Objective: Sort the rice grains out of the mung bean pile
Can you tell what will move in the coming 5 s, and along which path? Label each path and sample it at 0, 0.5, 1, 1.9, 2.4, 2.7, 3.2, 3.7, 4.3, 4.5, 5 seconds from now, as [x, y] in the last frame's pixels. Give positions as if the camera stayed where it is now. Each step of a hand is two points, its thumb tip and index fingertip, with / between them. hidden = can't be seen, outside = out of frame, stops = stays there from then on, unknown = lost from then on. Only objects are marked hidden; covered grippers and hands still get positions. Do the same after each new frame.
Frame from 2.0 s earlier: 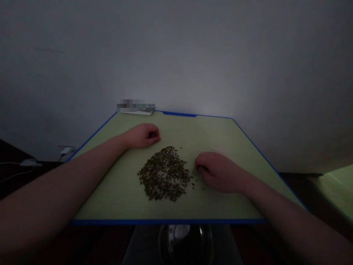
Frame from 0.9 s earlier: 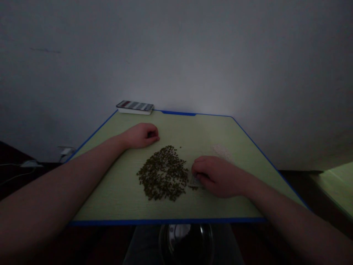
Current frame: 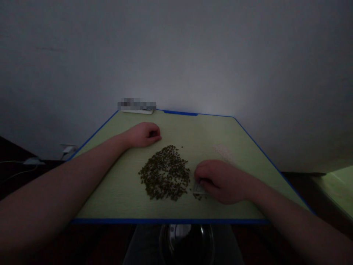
clear plastic scraper: [201, 189] [202, 188] [199, 188] [200, 191] [196, 199] [196, 208] [199, 213] [200, 210] [203, 211] [210, 198] [207, 190]
right hand: [204, 184]/[202, 189] [204, 181]/[202, 186] [198, 184]/[197, 189] [202, 187]/[202, 190] [194, 194]/[197, 197] [196, 205]/[198, 206] [202, 209]/[205, 213] [200, 208]/[203, 211] [205, 205]/[206, 209] [211, 192]/[214, 199] [205, 180]/[206, 187]

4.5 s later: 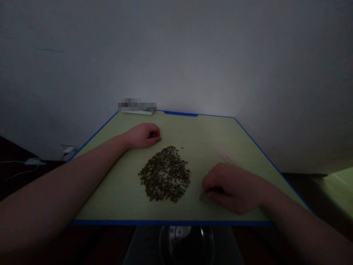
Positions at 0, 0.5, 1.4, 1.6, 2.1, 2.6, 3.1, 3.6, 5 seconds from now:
clear plastic scraper: [210, 199] [207, 191] [208, 189] [209, 186] [209, 192] [212, 194] [218, 191] [216, 189] [206, 186]
right hand: [211, 194]/[214, 200] [204, 181]/[206, 188] [206, 181]/[209, 187] [206, 177]/[207, 183] [206, 183]/[208, 189] [208, 179]/[213, 187] [215, 176]/[218, 184] [212, 179]/[214, 186] [201, 175]/[204, 181]

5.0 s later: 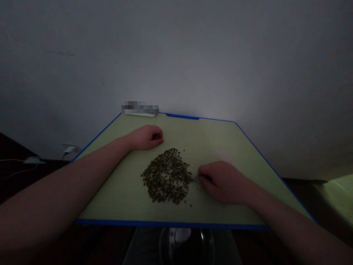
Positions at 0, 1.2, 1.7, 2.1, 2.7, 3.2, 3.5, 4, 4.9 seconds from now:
clear plastic scraper: [207, 188] [216, 190] [209, 179] [210, 186] [206, 186] [205, 192] [204, 196] [209, 197] [202, 209]
right hand: [203, 178]/[206, 184] [209, 178]/[212, 185] [204, 168]/[207, 173] [207, 177]/[209, 182] [202, 177]/[205, 183] [200, 184]/[199, 188] [201, 188]/[200, 192] [206, 189]/[208, 194] [195, 200]/[199, 202]

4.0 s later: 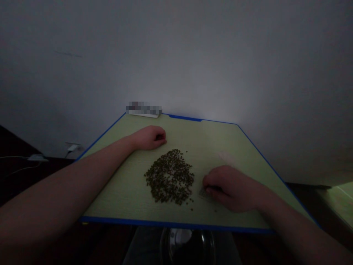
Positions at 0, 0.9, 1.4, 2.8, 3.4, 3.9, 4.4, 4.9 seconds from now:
clear plastic scraper: [212, 199] [205, 210] [198, 208] [201, 212] [213, 184] [213, 193] [214, 187] [212, 185]
right hand: [209, 191]/[211, 196] [197, 201]/[202, 204] [192, 204]/[193, 201] [199, 205]/[197, 205] [216, 178]/[207, 175] [215, 185]/[201, 180] [213, 177]/[204, 173] [212, 176]/[203, 171]

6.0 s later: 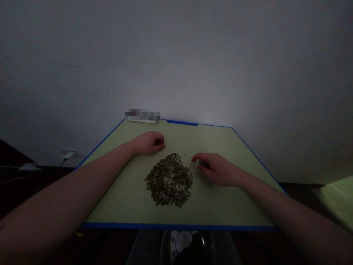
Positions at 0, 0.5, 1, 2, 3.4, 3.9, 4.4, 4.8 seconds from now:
clear plastic scraper: [202, 174] [208, 168] [193, 151] [206, 178] [206, 176] [211, 181] [214, 186] [212, 185]
right hand: [202, 166]/[192, 162] [209, 163]/[203, 159] [192, 146]/[186, 142] [204, 169]/[197, 166] [204, 171]/[193, 170] [208, 176]/[198, 175] [211, 183]/[200, 183] [208, 181]/[198, 180]

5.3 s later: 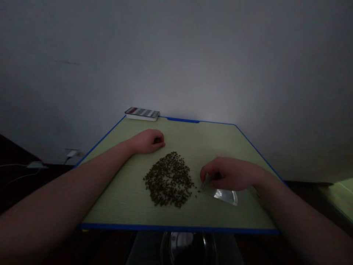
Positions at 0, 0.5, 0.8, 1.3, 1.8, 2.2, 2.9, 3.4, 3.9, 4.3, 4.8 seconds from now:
clear plastic scraper: [220, 190] [216, 187] [214, 188] [219, 186] [212, 184] [213, 185] [214, 191] [212, 188] [211, 186] [212, 188] [213, 183]
right hand: [214, 185]/[203, 185] [212, 182]/[202, 181] [210, 184]/[199, 183] [215, 180]/[205, 179] [210, 179]/[198, 178] [211, 182]/[199, 182] [210, 186]/[197, 186] [208, 182]/[197, 179] [208, 181]/[197, 178] [209, 183]/[196, 181] [208, 178]/[198, 175]

